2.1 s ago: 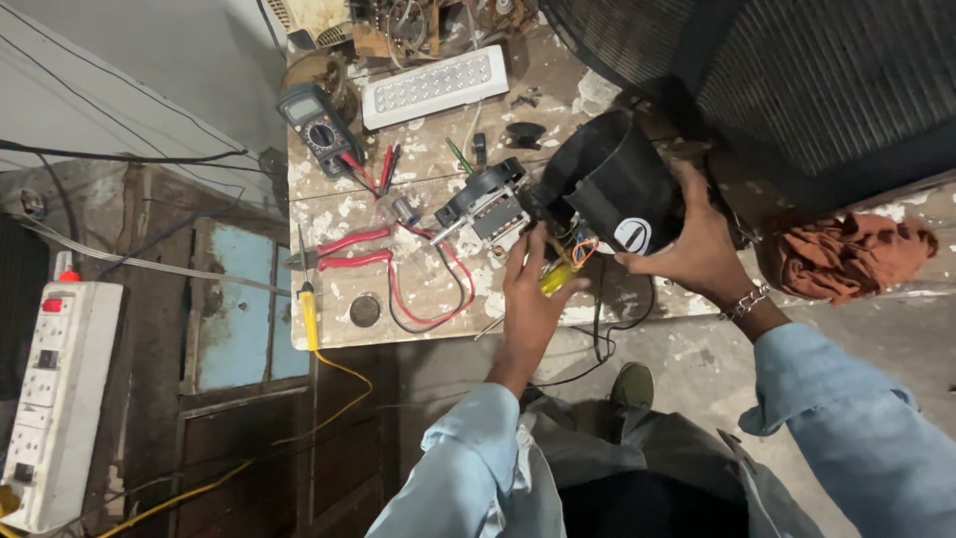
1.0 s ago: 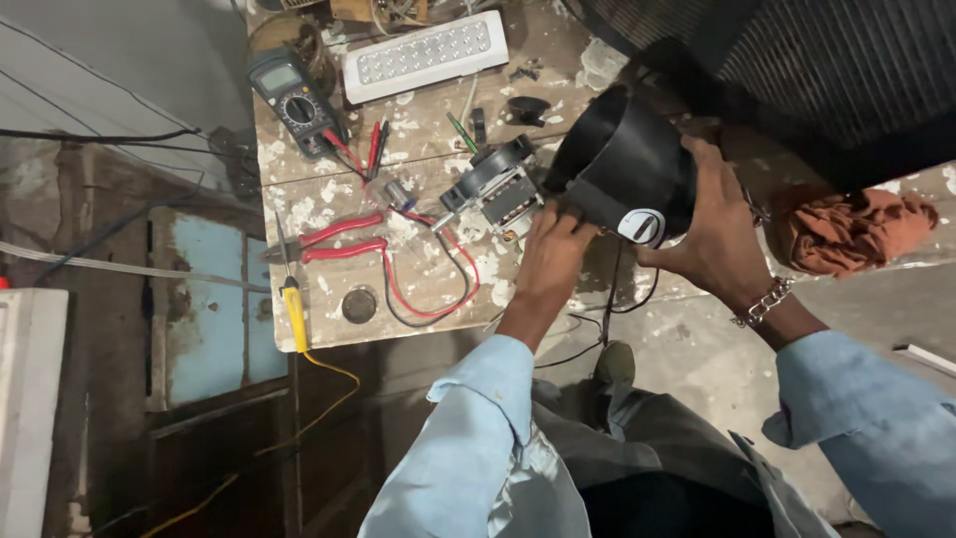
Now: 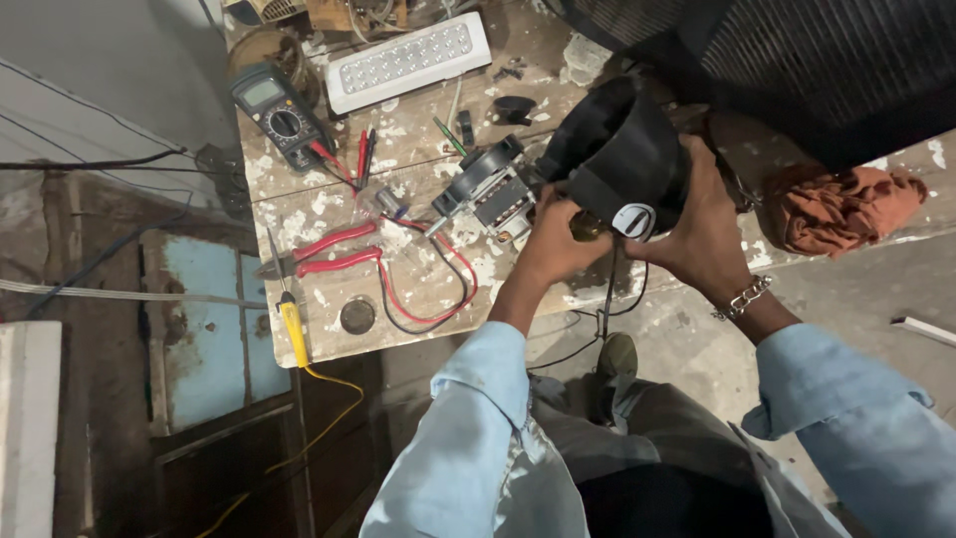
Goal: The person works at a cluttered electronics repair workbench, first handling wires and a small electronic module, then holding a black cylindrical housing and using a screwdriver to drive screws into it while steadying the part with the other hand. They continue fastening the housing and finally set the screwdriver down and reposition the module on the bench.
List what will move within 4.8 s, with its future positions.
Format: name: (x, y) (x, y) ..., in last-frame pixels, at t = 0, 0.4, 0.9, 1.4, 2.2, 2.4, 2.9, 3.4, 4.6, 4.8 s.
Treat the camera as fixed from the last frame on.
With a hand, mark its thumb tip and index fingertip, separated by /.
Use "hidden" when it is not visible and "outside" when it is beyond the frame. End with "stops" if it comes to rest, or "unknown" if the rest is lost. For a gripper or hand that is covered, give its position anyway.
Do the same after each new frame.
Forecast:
black cylindrical housing: (617, 157) (615, 156) (616, 158) (616, 167) (616, 172) (620, 174) (617, 178) (610, 179) (614, 183) (623, 184)
left hand: (607, 237)/(602, 211) (599, 229)/(603, 212) (596, 231)/(602, 212) (600, 242)/(599, 210) (603, 248)/(591, 213) (595, 244)/(594, 215) (608, 257)/(605, 222) (601, 259)/(598, 220) (588, 255)/(590, 234) (584, 251)/(586, 232)
right hand: (624, 242)/(683, 134) (631, 240)/(680, 130) (635, 243)/(676, 132) (639, 246)/(672, 132) (632, 250)/(673, 136) (630, 247)/(678, 138) (627, 256)/(674, 142) (622, 264)/(668, 147) (624, 262)/(671, 151) (628, 259)/(686, 153)

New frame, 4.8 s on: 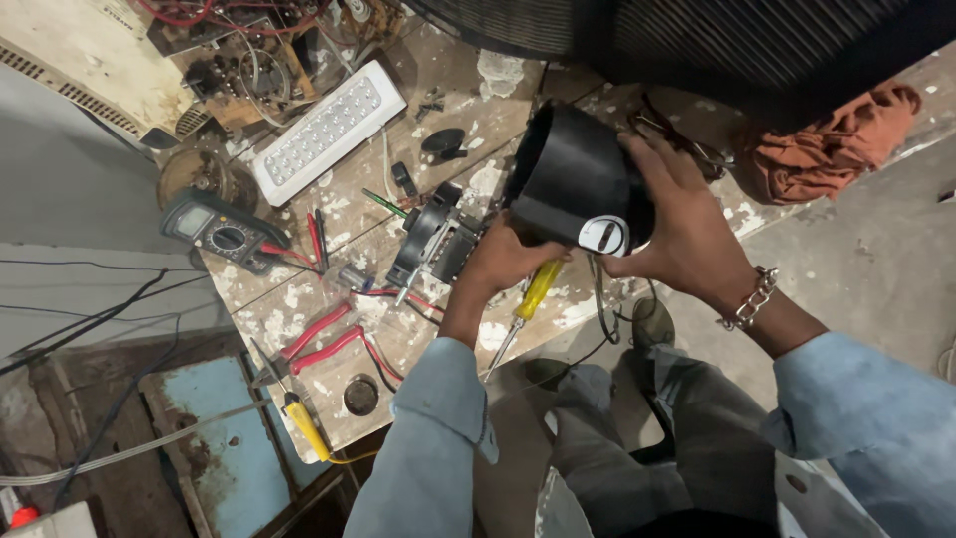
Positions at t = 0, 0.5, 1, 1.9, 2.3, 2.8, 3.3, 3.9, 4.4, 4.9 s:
black cylindrical housing: (577, 179) (579, 179) (578, 179) (560, 172) (559, 173) (553, 176) (555, 178) (549, 186) (540, 192) (534, 199)
small switch module with colored wires: hidden (559, 255) (554, 253) (541, 249) (538, 255) hidden hidden hidden hidden hidden
left hand: (562, 255)/(560, 232) (555, 235)/(558, 219) (546, 234)/(554, 213) (552, 227)/(548, 205) (554, 231)/(551, 208) (556, 239)/(558, 221) (550, 241)/(544, 216) (527, 234)/(523, 210) (528, 245)/(529, 222) (526, 246)/(528, 225)
right hand: (602, 261)/(627, 136) (598, 268)/(628, 137) (601, 262)/(622, 137) (599, 253)/(612, 124) (597, 249)/(603, 123) (591, 248)/(597, 124) (590, 257)/(599, 126) (589, 264)/(586, 136) (586, 271)/(575, 141) (583, 273)/(560, 148)

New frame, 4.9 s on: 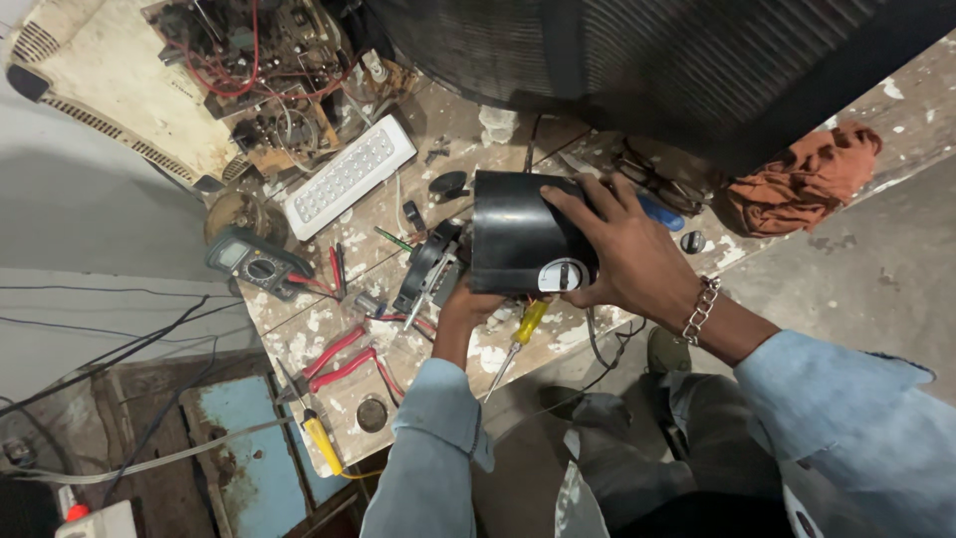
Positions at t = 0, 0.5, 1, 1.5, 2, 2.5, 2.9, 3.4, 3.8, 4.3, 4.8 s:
black cylindrical housing: (533, 233) (531, 233) (531, 232) (532, 229) (526, 231) (556, 226) (552, 222) (554, 217) (556, 215) (560, 209) (560, 204)
left hand: (530, 276)/(533, 256) (531, 278)/(536, 265) (516, 272)/(528, 257) (506, 290)/(518, 266) (532, 281)/(526, 248) (541, 266)/(545, 268) (541, 260)/(539, 264) (548, 257)/(545, 255) (549, 258)/(545, 250) (552, 256)/(545, 261) (556, 251)/(554, 252)
right hand: (574, 301)/(547, 191) (570, 303)/(547, 189) (570, 302)/(549, 185) (571, 303)/(549, 183) (566, 311)/(540, 192) (656, 213)/(665, 187) (665, 271)/(658, 255) (650, 262)/(648, 259) (650, 226)/(653, 209) (587, 266)/(578, 250) (596, 272)/(578, 256)

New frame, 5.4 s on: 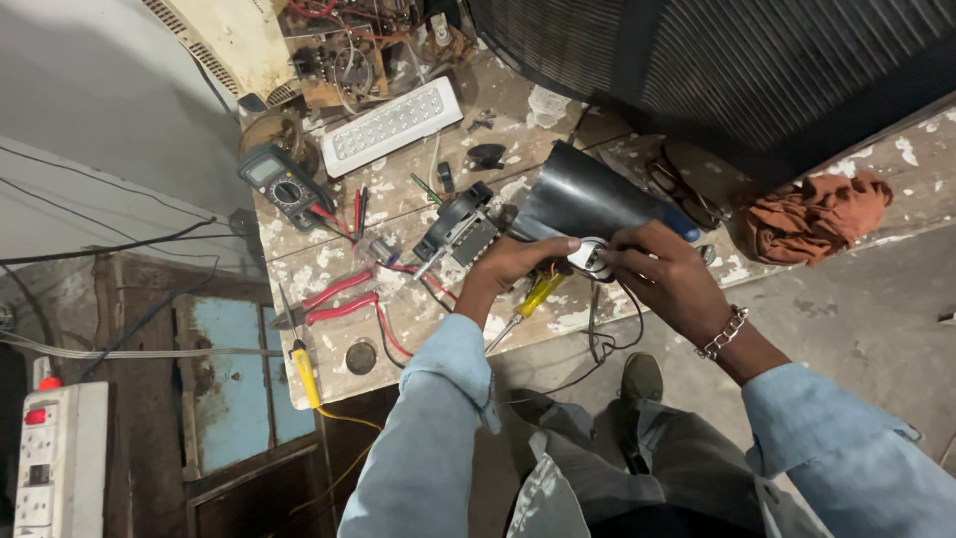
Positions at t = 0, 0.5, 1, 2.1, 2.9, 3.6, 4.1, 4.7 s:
black cylindrical housing: (586, 203) (589, 204) (586, 206) (589, 205) (585, 204) (581, 212) (590, 207) (605, 212)
right hand: (614, 273)/(606, 256) (608, 268)/(607, 249) (606, 265)/(609, 249) (609, 268)/(607, 250) (615, 263)/(607, 248) (708, 238)/(718, 230) (586, 333)/(574, 309) (542, 317)/(538, 307)

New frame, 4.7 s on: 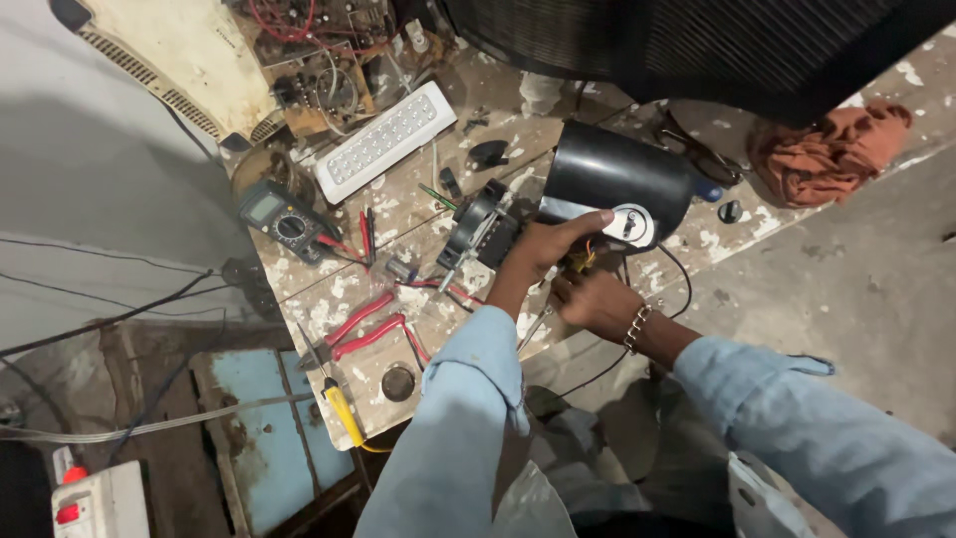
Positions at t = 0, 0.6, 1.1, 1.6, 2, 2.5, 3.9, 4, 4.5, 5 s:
black cylindrical housing: (617, 185) (602, 180) stops
screwdriver with translucent yellow handle: (556, 300) (566, 296) (691, 205) (714, 220) (729, 227) (715, 221) (711, 232) (711, 231) (695, 218) (693, 203)
left hand: (603, 217)/(596, 234) (588, 213)/(579, 229) (586, 207)/(591, 210) (587, 207)/(581, 221) (586, 206)/(583, 218) (587, 208)/(579, 216) (586, 211)/(580, 218) stops
right hand: (569, 304)/(564, 296) (560, 321)/(548, 306) (676, 237)/(676, 192) (731, 253)/(710, 192) (751, 258)/(718, 218) (727, 252)/(699, 209) (723, 269)/(697, 227) (723, 267)/(696, 225) (716, 241)/(692, 184) (728, 207)/(707, 157)

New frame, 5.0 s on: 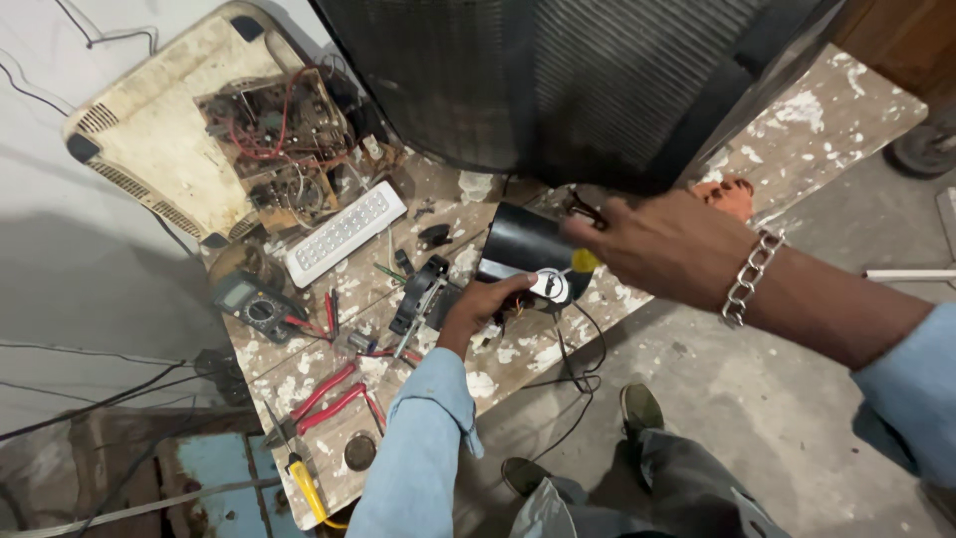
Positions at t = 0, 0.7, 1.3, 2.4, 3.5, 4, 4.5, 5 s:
right hand: (614, 263)/(593, 227) (594, 275)/(582, 249) (591, 264)/(597, 233) (613, 257)/(583, 231) (587, 253)/(576, 225) (595, 263)/(587, 227) (586, 264)/(592, 235) (582, 264)/(583, 221)

